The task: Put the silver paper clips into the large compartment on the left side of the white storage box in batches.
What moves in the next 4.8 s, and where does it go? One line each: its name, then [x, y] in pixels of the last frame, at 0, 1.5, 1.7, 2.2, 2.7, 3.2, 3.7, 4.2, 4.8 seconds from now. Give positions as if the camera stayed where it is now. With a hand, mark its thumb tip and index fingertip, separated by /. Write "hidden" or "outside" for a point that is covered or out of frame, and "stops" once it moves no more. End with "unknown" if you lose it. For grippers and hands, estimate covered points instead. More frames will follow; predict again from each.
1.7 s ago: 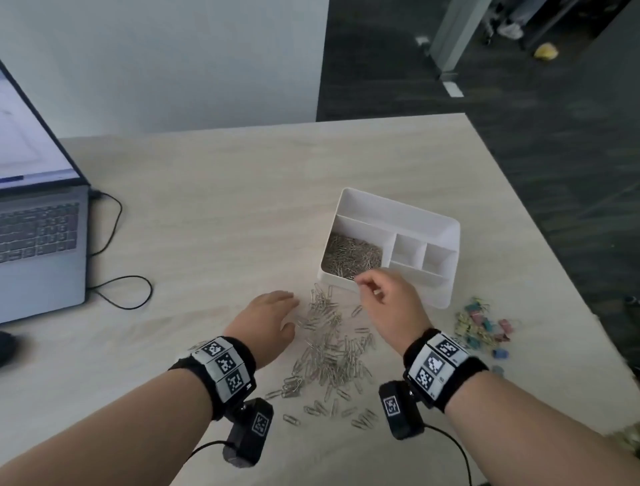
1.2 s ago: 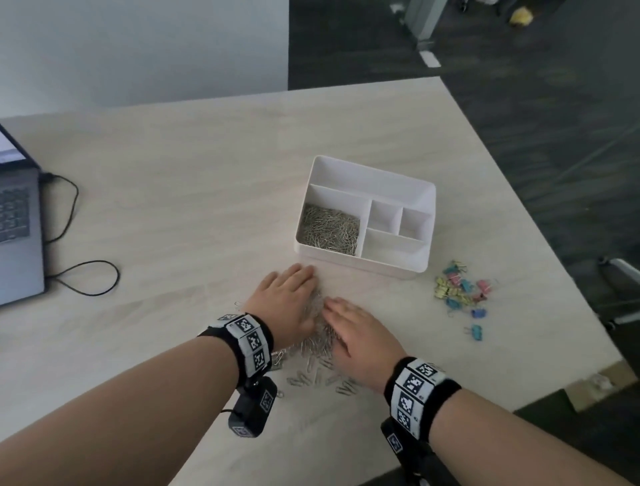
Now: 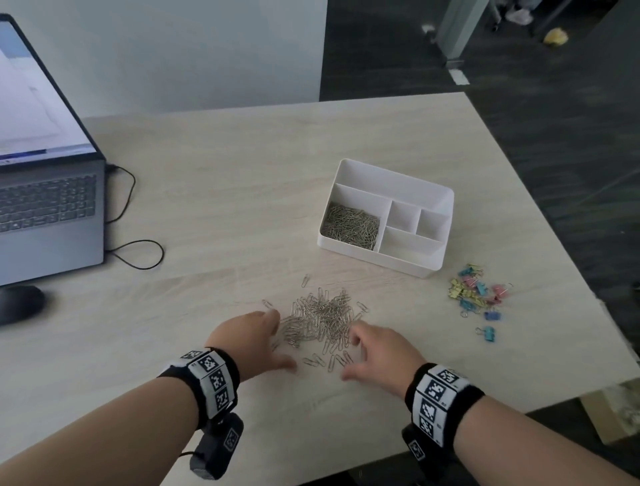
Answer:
bunch of silver paper clips: [320, 321] [325, 307] [326, 304] [356, 294] [367, 277] [352, 213] hidden hidden hidden
bunch of silver paper clips: hidden hidden hidden [328, 322] [328, 322] [328, 322] [331, 321] [333, 336] [314, 326]
left hand: [298, 363]/[272, 336] [314, 312]/[320, 302] [314, 308]/[319, 304] [340, 251]/[341, 248] [356, 216]/[355, 211] [286, 265]/[288, 262] [307, 305]/[305, 268] [312, 334]/[325, 304] [284, 335]/[277, 334]
right hand: [340, 376]/[354, 348] [328, 314]/[325, 303] [330, 311]/[327, 305] [349, 301]/[348, 294] [359, 283]/[356, 277] [349, 218]/[351, 212] [354, 307]/[353, 289] [355, 327]/[355, 300] [340, 339]/[339, 329]

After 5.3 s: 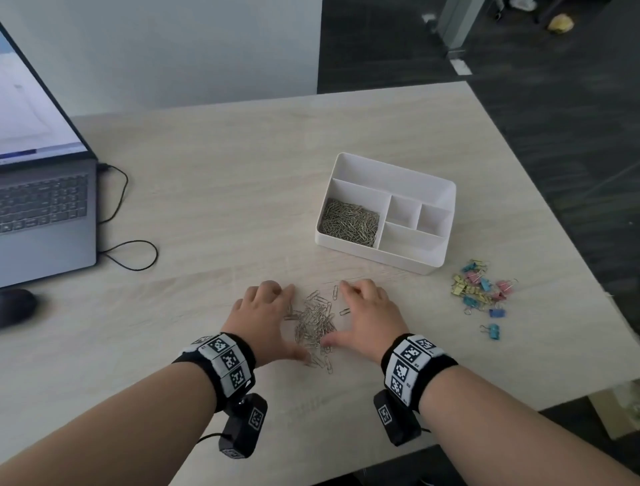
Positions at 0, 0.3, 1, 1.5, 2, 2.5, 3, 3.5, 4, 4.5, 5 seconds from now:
bunch of silver paper clips: [315, 324] [320, 340] [319, 333] [321, 315] [335, 287] [356, 207] hidden hidden hidden hidden hidden
left hand: [313, 354]/[293, 285] [320, 370]/[316, 302] [318, 354]/[318, 303] [317, 318]/[319, 310] [328, 289]/[333, 287] [349, 207]/[349, 202] [316, 259]/[321, 259] [293, 329]/[297, 318] [308, 336]/[314, 304] [326, 350]/[328, 322] [327, 320]/[328, 322]
right hand: [320, 341]/[340, 282] [319, 363]/[322, 303] [315, 356]/[319, 311] [327, 319]/[327, 313] [342, 293]/[338, 290] [363, 214]/[363, 212] [362, 263]/[349, 254] [346, 319]/[328, 288] [332, 352]/[335, 305] [326, 350]/[329, 318] [336, 322]/[337, 321]

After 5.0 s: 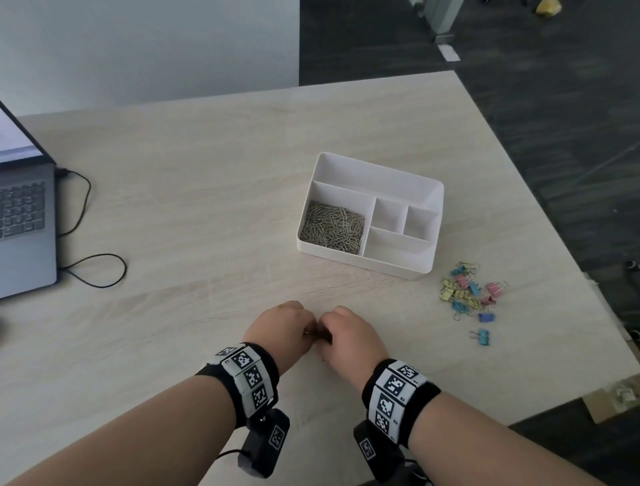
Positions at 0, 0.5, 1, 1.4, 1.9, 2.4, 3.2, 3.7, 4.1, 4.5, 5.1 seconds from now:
small bunch of silver paper clips: [317, 333] [324, 310] [336, 218] hidden hidden hidden hidden hidden hidden hidden hidden
few silver paper clips: hidden [325, 323] [325, 323] [325, 323] [320, 341] [325, 359] [325, 353] [339, 270] [336, 220] hidden hidden
silver paper clip: hidden hidden hidden hidden hidden hidden hidden [349, 309] [349, 309] [352, 315] [353, 283]
left hand: [311, 333]/[313, 335] [319, 316]/[320, 315] [326, 220]/[325, 219] [305, 261]/[307, 263] [293, 354]/[302, 327] [310, 352]/[319, 336] [317, 345]/[321, 344] [307, 335]/[311, 338] [294, 321]/[296, 324] [298, 319]/[297, 320] [323, 267]/[325, 262]
right hand: [321, 336]/[321, 333] [330, 320]/[328, 316] [344, 225]/[343, 227] [344, 269]/[340, 268] [324, 349]/[324, 315] [325, 356]/[323, 344] [329, 353]/[328, 350] [340, 279]/[342, 279] [344, 234]/[343, 231] [359, 314]/[355, 314] [378, 347]/[375, 344]

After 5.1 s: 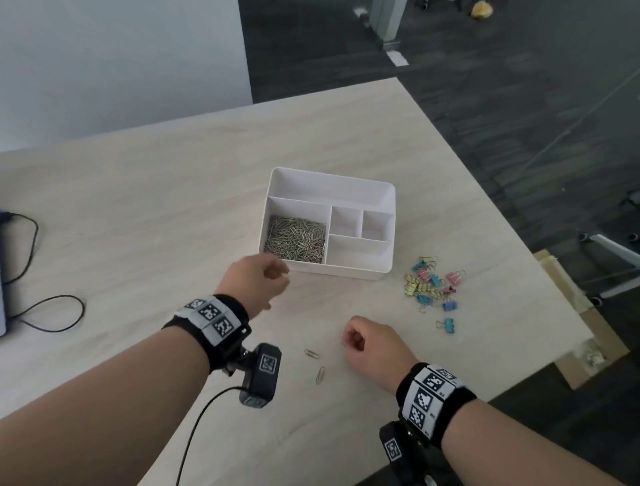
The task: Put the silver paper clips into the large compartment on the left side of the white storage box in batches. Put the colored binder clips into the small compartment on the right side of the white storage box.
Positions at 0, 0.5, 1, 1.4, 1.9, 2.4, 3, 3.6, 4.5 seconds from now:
silver paper clip: [317, 291] [313, 262] hidden hidden hidden hidden hidden hidden hidden
silver paper clip: [312, 354] [312, 354] hidden hidden hidden [266, 247] hidden hidden hidden
left hand: [286, 279]/[288, 274] [298, 330]/[303, 327] [307, 355]/[306, 353] [299, 349]/[297, 346] [287, 296]/[288, 294] [285, 245]/[289, 237] [266, 253]/[275, 249] [260, 258]/[269, 257] [370, 310]/[378, 299]
right hand: [350, 350]/[346, 348] [318, 266]/[315, 258] [328, 374]/[317, 368] [326, 371]/[328, 364] [331, 371]/[323, 366] [322, 371]/[320, 364] [323, 375]/[306, 372] [309, 337]/[310, 333] [422, 303]/[453, 271]

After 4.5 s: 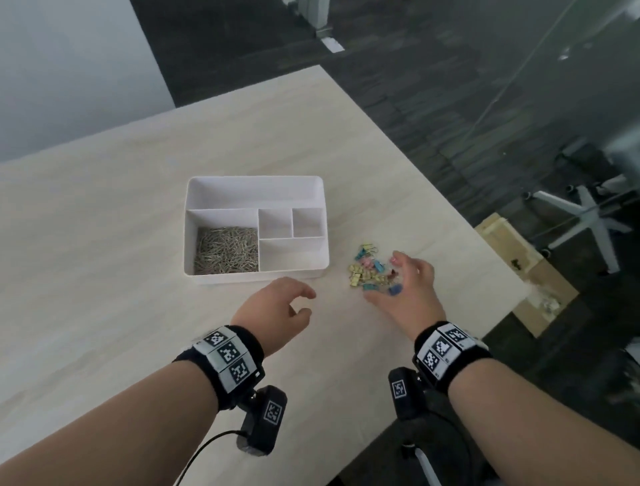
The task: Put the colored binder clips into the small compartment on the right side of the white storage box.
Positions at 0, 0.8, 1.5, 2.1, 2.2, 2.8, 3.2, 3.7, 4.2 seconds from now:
bunch of colored binder clips: [372, 273] [377, 295] [309, 252] [305, 257] stops
small bunch of colored binder clips: hidden [380, 258] [380, 258] [380, 258] [380, 258] [385, 280] [390, 282] [321, 264] [292, 262]
left hand: [309, 310]/[317, 298] [353, 294]/[357, 288] [285, 264]/[284, 259] [346, 296]/[358, 277] [359, 302]/[369, 264] [369, 307]/[378, 269] [360, 301]/[359, 298] [309, 273]/[306, 270] [295, 267]/[297, 256]
right hand: [365, 293]/[392, 254] [383, 306]/[386, 288] [311, 260]/[313, 240] [396, 271]/[390, 250] [384, 275]/[385, 244] [389, 290]/[379, 254] [392, 291]/[383, 283] [326, 269]/[327, 261] [342, 274]/[338, 261]

